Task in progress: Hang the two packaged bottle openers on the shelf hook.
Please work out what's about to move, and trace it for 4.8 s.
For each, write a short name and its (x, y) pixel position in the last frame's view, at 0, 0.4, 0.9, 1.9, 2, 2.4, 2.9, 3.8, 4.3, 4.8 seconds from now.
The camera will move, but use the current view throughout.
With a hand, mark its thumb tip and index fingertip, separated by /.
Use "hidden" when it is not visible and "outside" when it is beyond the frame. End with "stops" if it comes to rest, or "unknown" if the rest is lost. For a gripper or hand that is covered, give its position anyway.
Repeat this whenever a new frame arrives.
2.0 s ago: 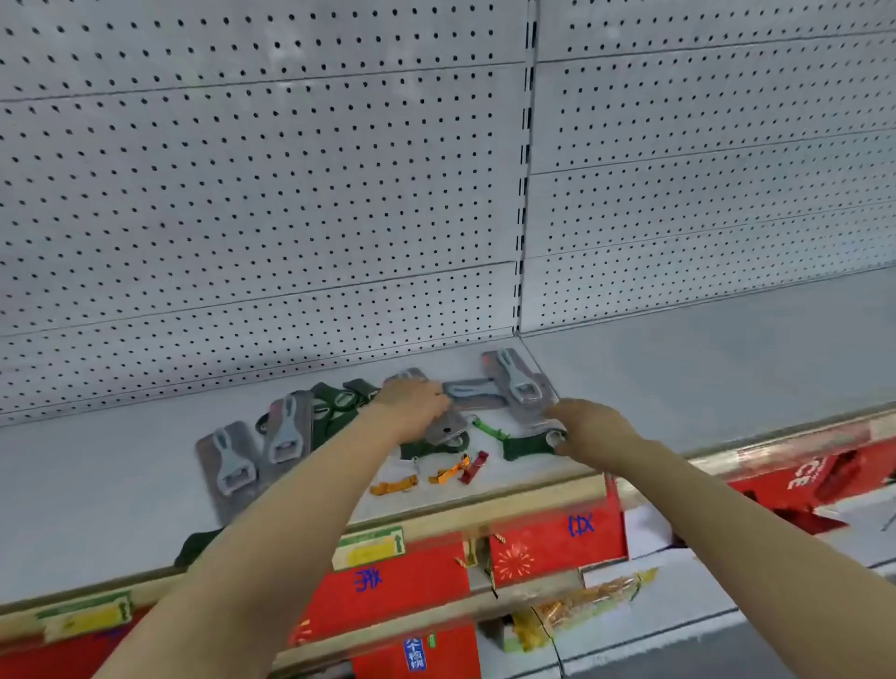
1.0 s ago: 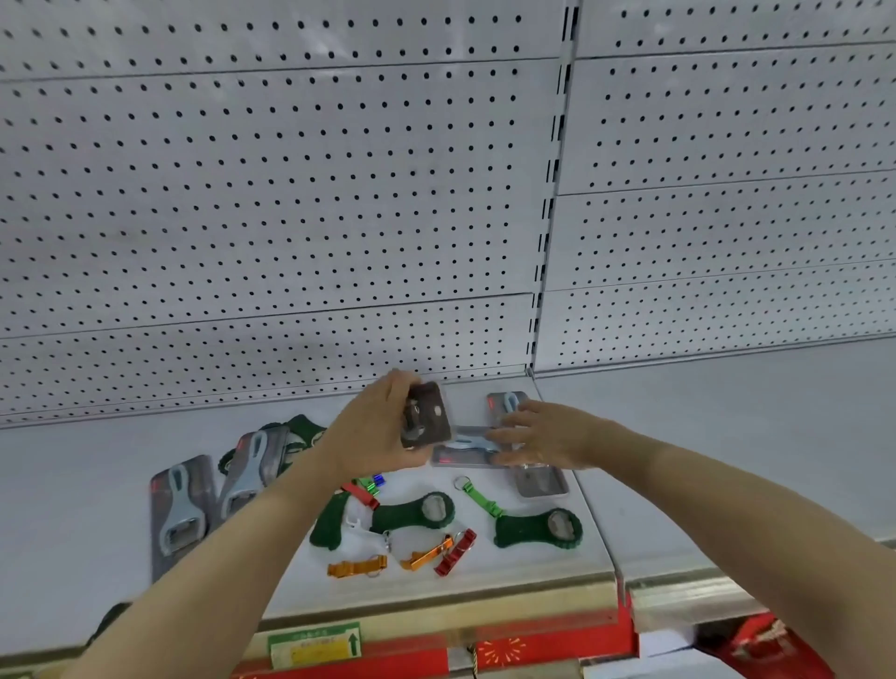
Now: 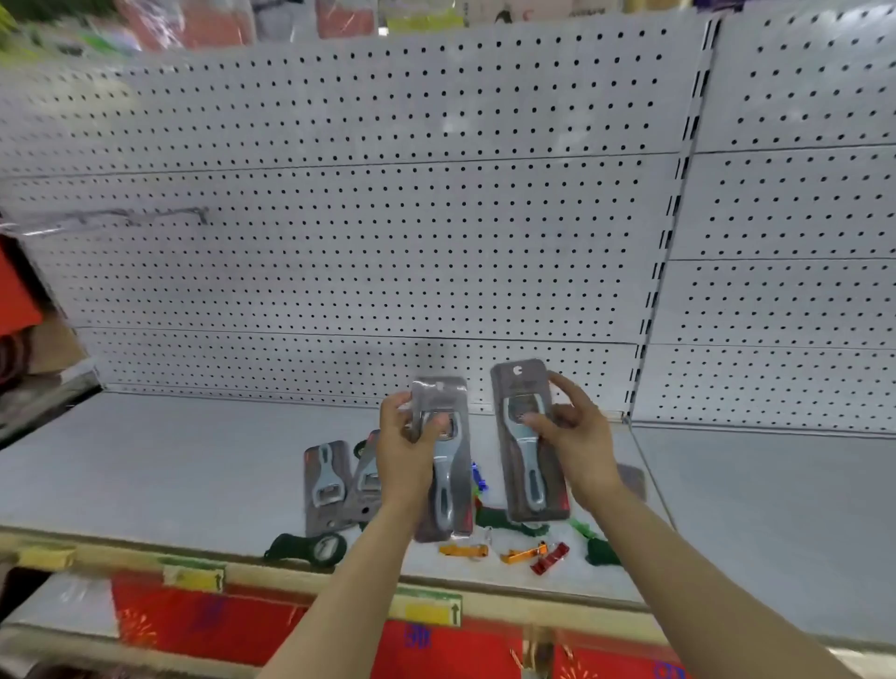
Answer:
packaged light-blue bottle opener: (442, 458) (233, 491) outside outside outside outside outside outside outside outside
packaged light-blue bottle opener: (529, 440) (351, 476) (164, 435) outside outside outside outside outside outside outside
left hand: (441, 417)/(422, 397) (239, 439)/(189, 386) outside outside outside outside outside outside unknown
right hand: (526, 417)/(542, 376) (358, 442)/(396, 382) (149, 404)/(196, 336) outside outside outside outside outside outside outside

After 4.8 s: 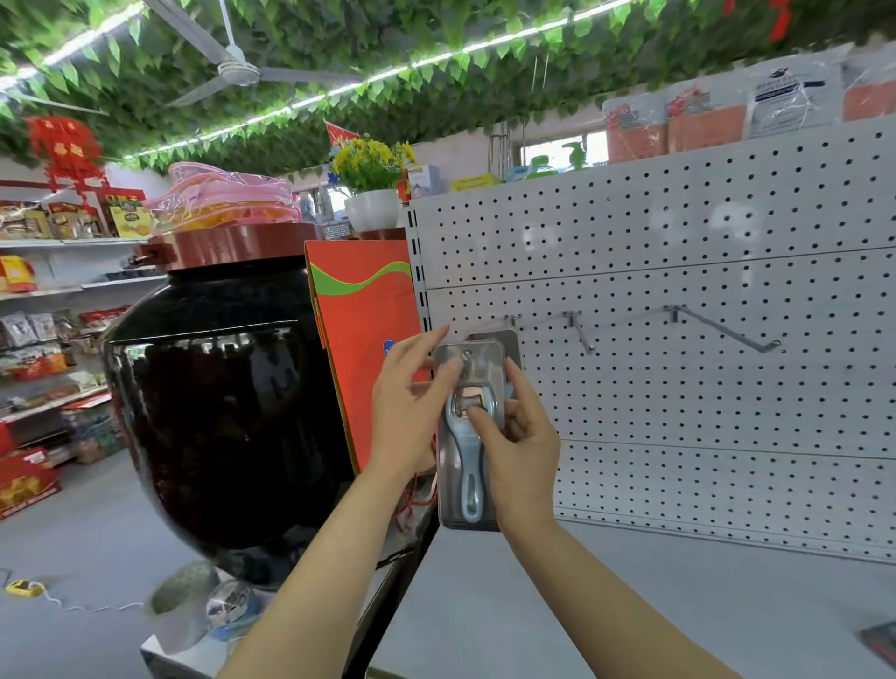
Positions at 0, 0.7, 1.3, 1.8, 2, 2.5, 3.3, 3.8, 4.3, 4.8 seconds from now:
packaged light-blue bottle opener: (470, 434) (490, 409) (501, 383) stops
left hand: (462, 364)/(442, 323) (497, 376)/(476, 334) (484, 425)/(445, 377) (662, 525)/(618, 456) (893, 589)/(816, 497) outside outside outside outside outside
right hand: (472, 406)/(507, 355) (485, 385)/(516, 343) (549, 436)/(579, 392) (827, 529)/(853, 470) outside outside outside outside outside outside

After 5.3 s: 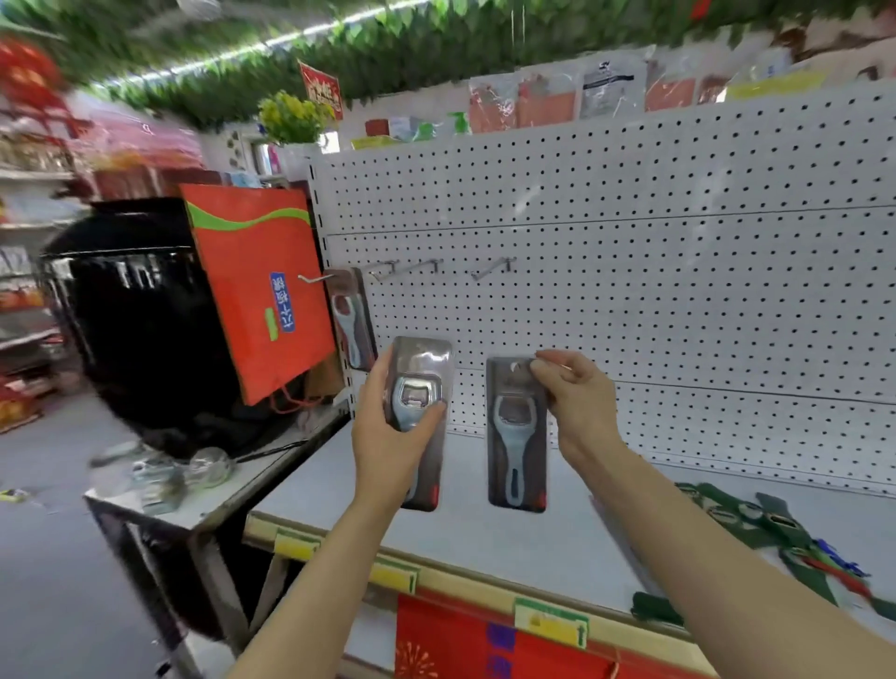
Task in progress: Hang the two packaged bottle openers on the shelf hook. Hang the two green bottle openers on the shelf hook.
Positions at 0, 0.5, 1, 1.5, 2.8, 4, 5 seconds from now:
packaged light-blue bottle opener: (417, 423) (302, 362) (286, 331) (293, 314) hidden hidden hidden
packaged light-blue bottle opener: (517, 433) (374, 396) (321, 368) (315, 361) (324, 335) (329, 311) (329, 311)
packaged light-blue bottle opener: (661, 549) (661, 549) (661, 549) (661, 549) (661, 549) (661, 549) (655, 566)
left hand: (439, 401)/(397, 344) (326, 348)/(285, 299) (318, 316)/(283, 277) (301, 307)/(298, 280) (323, 311)/(310, 271) (529, 415)/(534, 357) (621, 560)/(679, 555)
right hand: (533, 366)/(536, 356) (384, 333)/(386, 324) (334, 309)/(336, 299) (323, 301)/(325, 292) (331, 284)/(337, 278) (590, 410)/(606, 372) outside

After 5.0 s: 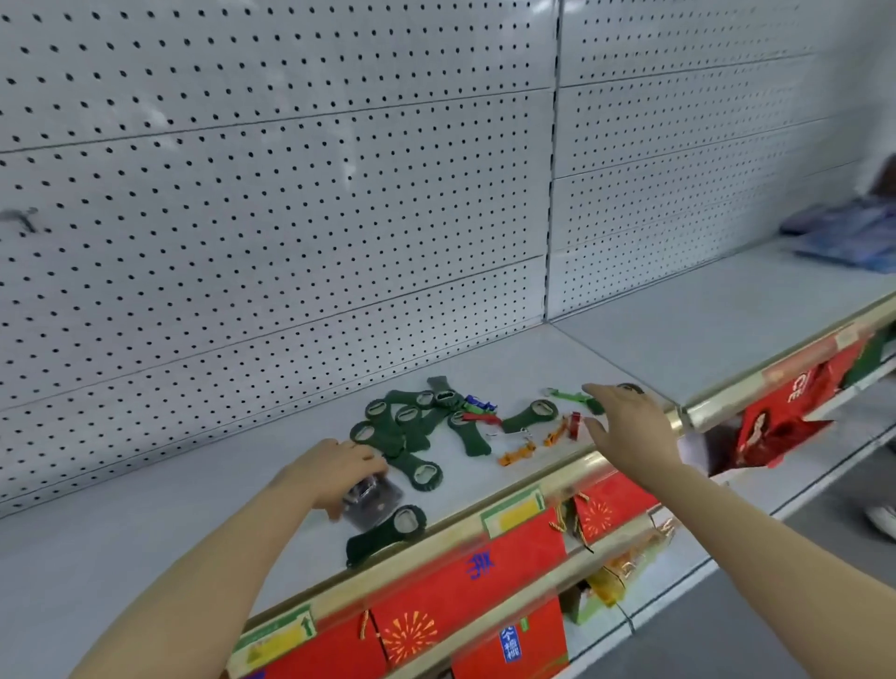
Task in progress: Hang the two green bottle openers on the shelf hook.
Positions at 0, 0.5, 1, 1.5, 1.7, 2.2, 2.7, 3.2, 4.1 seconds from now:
packaged light-blue bottle opener: (367, 497) (364, 463) (371, 428) (370, 408) (318, 430) outside outside outside outside
dark green bottle opener: (613, 398) (613, 398) (609, 388) (536, 329) (471, 357) (144, 479) outside outside outside
left hand: (335, 514)/(383, 472) (366, 491)/(374, 442) (404, 429)/(372, 392) (386, 370)/(324, 363) (341, 385)/(264, 377) outside outside outside outside
right hand: (589, 423)/(586, 392) (637, 400)/(636, 379) (622, 396)/(627, 375) (554, 328)/(552, 309) (487, 341)/(482, 316) (162, 440)/(143, 409) outside outside outside

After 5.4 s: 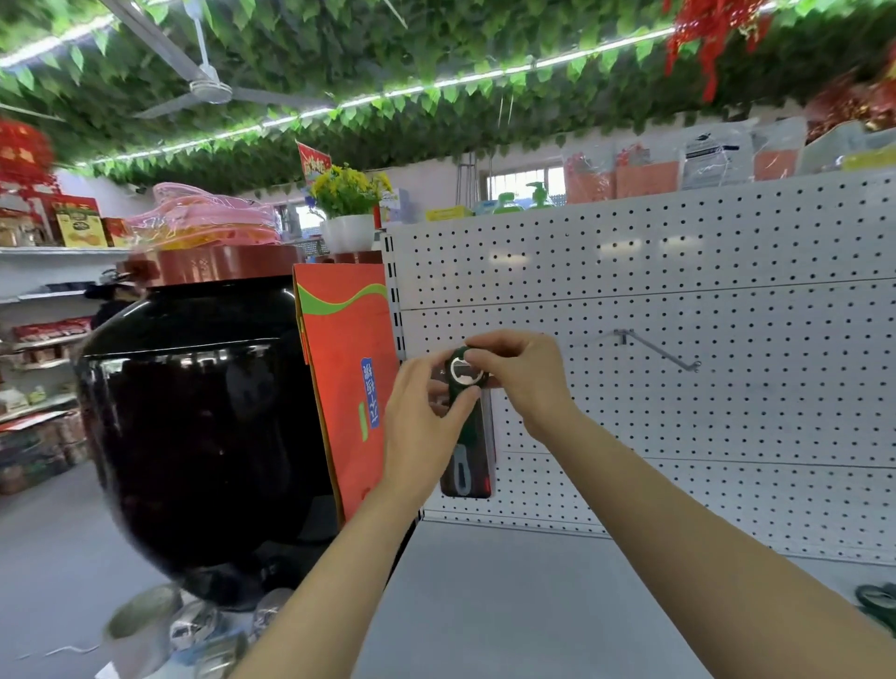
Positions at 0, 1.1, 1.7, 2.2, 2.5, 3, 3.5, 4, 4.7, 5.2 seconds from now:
dark green bottle opener: (466, 396) (554, 392) (554, 383) stops
dark green bottle opener: outside outside outside outside outside outside outside outside (750, 584) (610, 475)
dark green bottle opener: outside outside outside outside outside outside outside outside (867, 591) (713, 513)
left hand: (472, 386)/(461, 350) (574, 400)/(551, 347) (572, 446)/(526, 405) (845, 590)/(789, 538) outside outside outside outside (744, 575)/(732, 525) (610, 471)/(591, 429)
right hand: (471, 356)/(468, 344) (563, 361)/(561, 351) (614, 424)/(627, 388) outside outside outside outside outside outside/(878, 528) (739, 484)/(725, 451)

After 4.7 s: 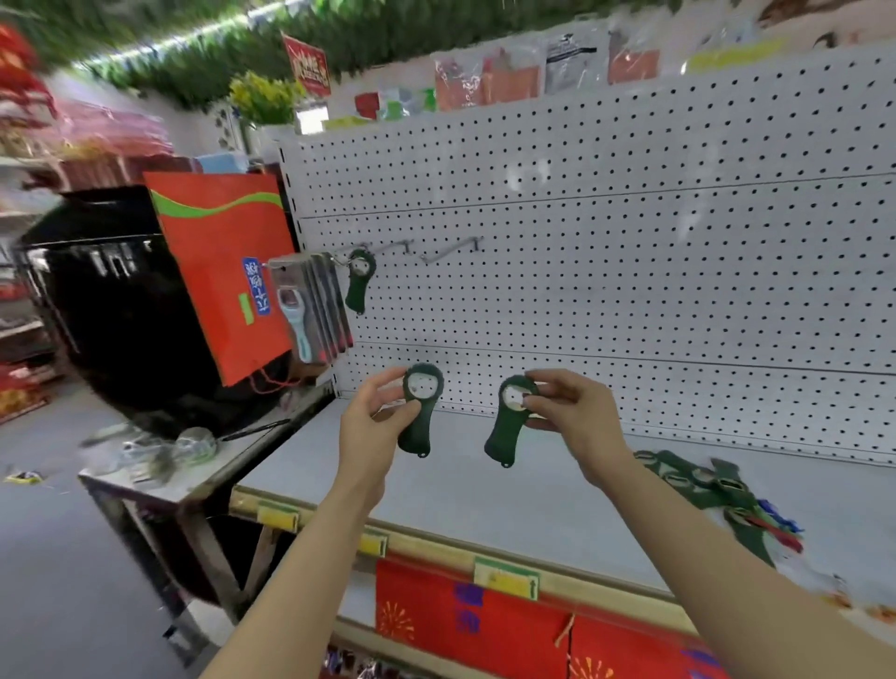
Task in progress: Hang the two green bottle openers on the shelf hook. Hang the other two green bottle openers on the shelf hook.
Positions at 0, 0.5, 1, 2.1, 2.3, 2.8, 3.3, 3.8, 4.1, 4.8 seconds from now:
dark green bottle opener: (419, 409) (347, 338) (336, 283) (334, 283) (348, 283) hidden hidden hidden hidden hidden
dark green bottle opener: (510, 420) (411, 364) (355, 320) (338, 289) (355, 291) (363, 278) (363, 280) (363, 280) (363, 280) hidden
left hand: (416, 403)/(409, 370) (345, 334)/(331, 304) (335, 281)/(322, 250) (332, 270)/(331, 242) (350, 281)/(348, 246) (366, 276)/(360, 239) (367, 326)/(345, 302) (560, 422)/(551, 386) (634, 474)/(620, 442) (655, 483)/(622, 467)
right hand: (526, 404)/(525, 379) (423, 344)/(421, 322) (367, 301)/(367, 280) (343, 265)/(341, 245) (360, 269)/(361, 251) (374, 267)/(375, 254) (439, 317)/(451, 295) (694, 425)/(706, 394) (821, 489)/(828, 455) (801, 495)/(786, 470)

